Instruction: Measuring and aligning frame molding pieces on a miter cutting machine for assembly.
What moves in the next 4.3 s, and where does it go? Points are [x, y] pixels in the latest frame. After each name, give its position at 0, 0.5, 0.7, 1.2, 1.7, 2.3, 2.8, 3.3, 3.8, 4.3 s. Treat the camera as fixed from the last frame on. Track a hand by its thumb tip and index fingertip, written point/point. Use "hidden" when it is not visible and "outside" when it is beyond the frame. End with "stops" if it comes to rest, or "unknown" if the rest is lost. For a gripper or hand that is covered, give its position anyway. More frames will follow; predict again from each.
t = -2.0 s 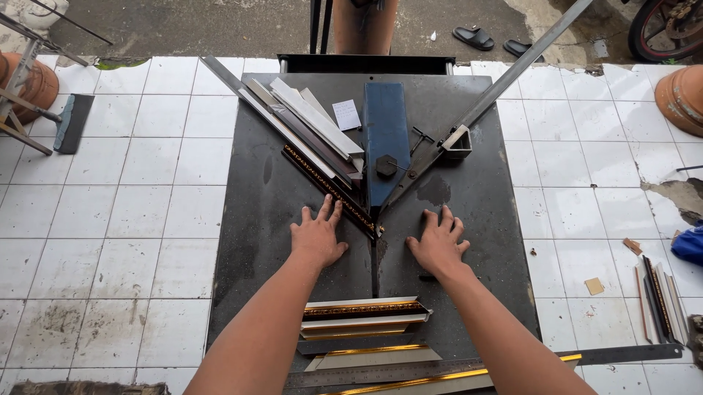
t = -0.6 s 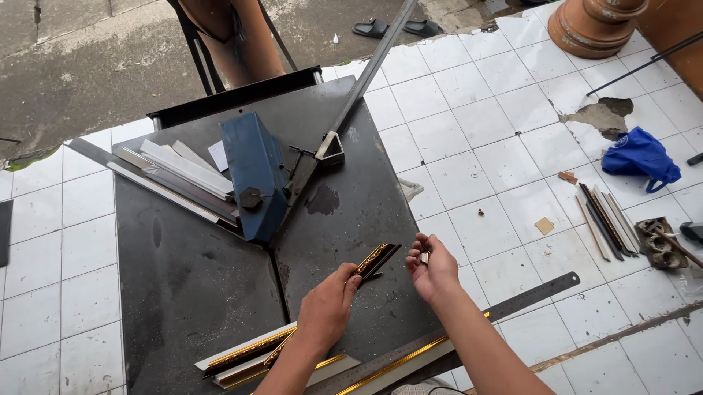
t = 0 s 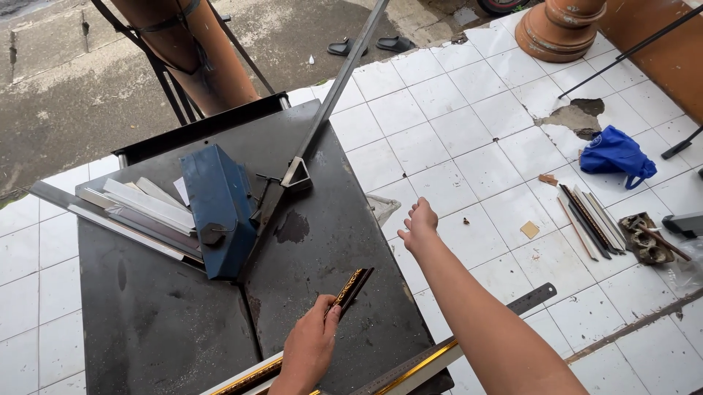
black molding with ornate gold trim: [333, 311] [328, 279] [307, 277] [269, 268] [268, 260] [273, 247] [269, 211] [273, 238] [287, 254] [289, 293]
small black and gold molding offcut: hidden hidden hidden hidden hidden hidden [99, 354] [99, 354] outside outside
left hand: [336, 307]/[339, 311] [322, 298]/[322, 285] [290, 319]/[290, 303] [199, 347]/[191, 325] [213, 339]/[185, 311] [211, 335]/[182, 307] [205, 304]/[178, 278] [212, 333]/[183, 305] [231, 354]/[225, 356] [205, 369]/[198, 364]
right hand: [421, 202]/[412, 208] [325, 282]/[325, 289] [313, 264]/[316, 276] [275, 262]/[288, 241] [260, 286]/[269, 253] [265, 266]/[279, 233] [258, 239]/[272, 207] [262, 265]/[277, 232] [286, 274]/[290, 250] [305, 285]/[302, 276]

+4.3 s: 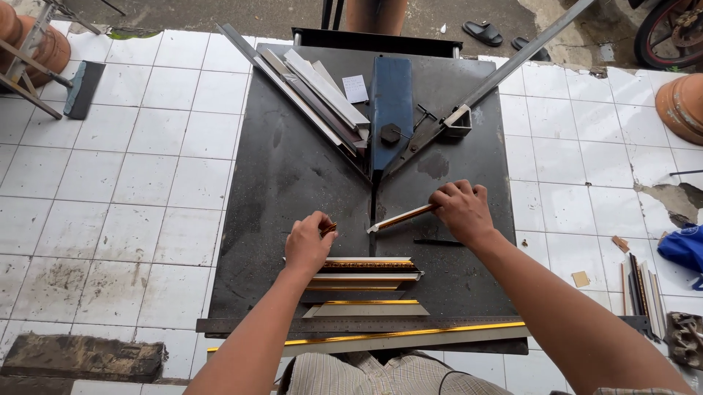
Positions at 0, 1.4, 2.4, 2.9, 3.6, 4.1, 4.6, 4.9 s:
black molding with ornate gold trim: [411, 214] [364, 276] stops
black molding with ornate gold trim: [357, 267] [357, 267] [357, 267] [357, 267] [357, 267] [358, 231] [330, 233] [304, 241]
small black and gold molding offcut: [328, 228] [341, 335] [620, 225] hidden hidden hidden hidden hidden
white mitered molding strip: [351, 260] [351, 260] [351, 260] [351, 260] [351, 260] [351, 260] [351, 260] [351, 240]
white mitered molding strip: [358, 276] [358, 276] [358, 276] [358, 276] [358, 276] [358, 276] [358, 276] [359, 250]
left hand: [333, 237]/[329, 231] [346, 301]/[340, 300] [433, 256]/[448, 268] [394, 269]/[402, 276] [402, 260]/[420, 272] [344, 261]/[358, 266] [340, 250]/[344, 245] [316, 254]/[318, 252]
right hand: [434, 212]/[435, 204] [372, 330]/[364, 303] [568, 228]/[562, 221] [549, 189]/[538, 186] [441, 225]/[436, 216] [402, 248]/[403, 244] [380, 260]/[374, 268] [389, 264]/[387, 259]

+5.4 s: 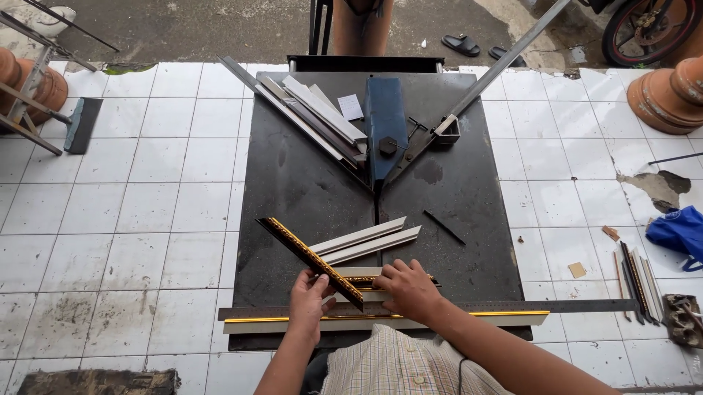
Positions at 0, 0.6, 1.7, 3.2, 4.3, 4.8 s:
black molding with ornate gold trim: [311, 261] [336, 244] [367, 237] [369, 240] [367, 219] [369, 219]
gray-brown molding with gold edge: hidden [373, 247] [372, 214] [367, 219] [365, 203] [367, 202]
left hand: [324, 276]/[324, 271] [347, 260]/[348, 251] [389, 252]/[388, 243] [365, 223]/[362, 219] [343, 225]/[337, 219] [344, 224]/[339, 219]
right hand: [382, 301]/[375, 284] [389, 262]/[398, 263] [376, 237]/[375, 209] [373, 246]/[376, 211] [427, 221]/[425, 209] [430, 218]/[428, 209]

